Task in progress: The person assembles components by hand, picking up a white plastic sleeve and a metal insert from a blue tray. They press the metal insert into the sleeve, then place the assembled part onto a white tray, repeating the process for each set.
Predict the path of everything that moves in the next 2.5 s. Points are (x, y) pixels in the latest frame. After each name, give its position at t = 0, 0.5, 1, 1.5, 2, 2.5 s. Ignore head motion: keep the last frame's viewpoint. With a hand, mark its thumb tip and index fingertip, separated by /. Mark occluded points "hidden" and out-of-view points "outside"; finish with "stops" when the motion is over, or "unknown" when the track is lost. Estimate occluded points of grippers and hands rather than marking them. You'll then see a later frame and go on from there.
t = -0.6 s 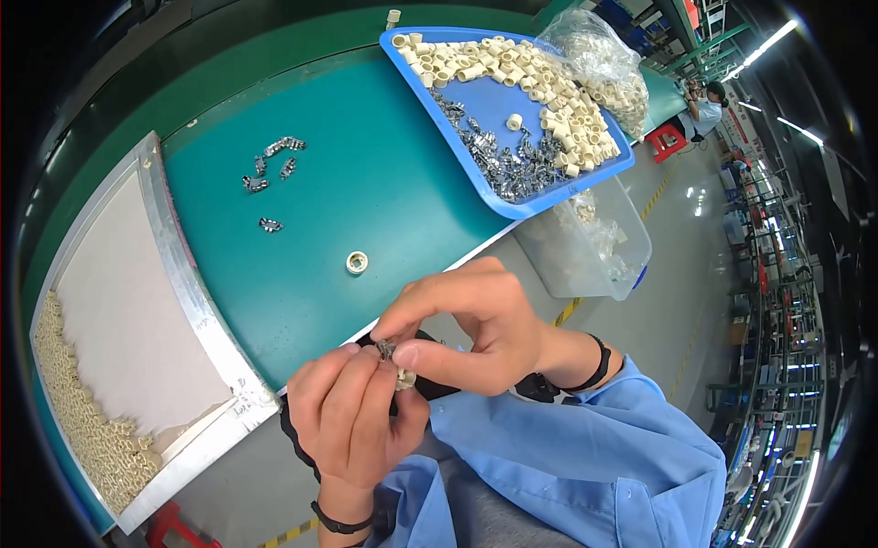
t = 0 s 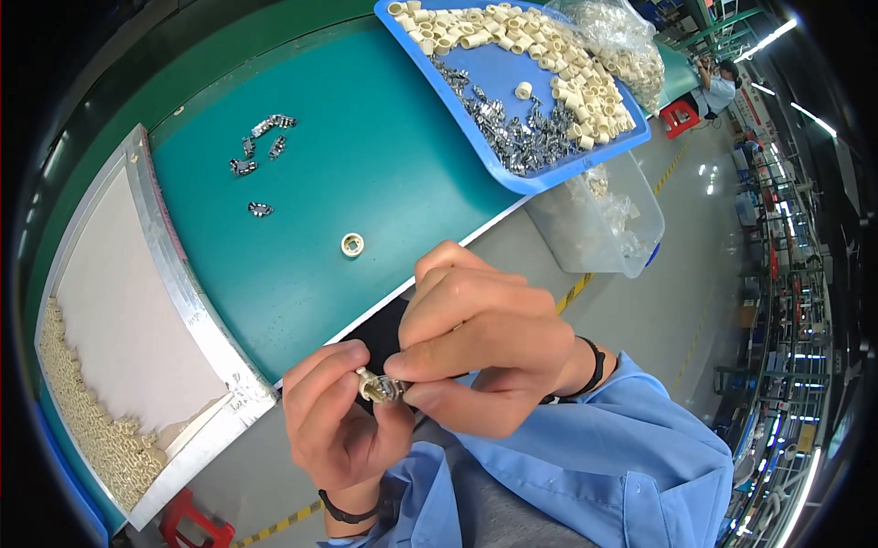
white plastic sleeve: (353, 245) (353, 245) (353, 245) (353, 245) (368, 292) (386, 344)
small white plastic base: (370, 386) (369, 389) (374, 396) (352, 367) (338, 344) (367, 368)
metal insert: (390, 389) (382, 396) (368, 380) (355, 364) (346, 335) (368, 355)
left hand: (398, 381)/(348, 367) (397, 389)/(346, 369) (398, 392)/(351, 372) (359, 362)/(332, 346) (345, 346)/(318, 325) (373, 365)/(351, 343)
right hand: (408, 382)/(399, 367) (392, 392)/(393, 380) (394, 391)/(390, 379) (377, 238)/(360, 192) (384, 305)/(354, 281) (412, 348)/(394, 361)

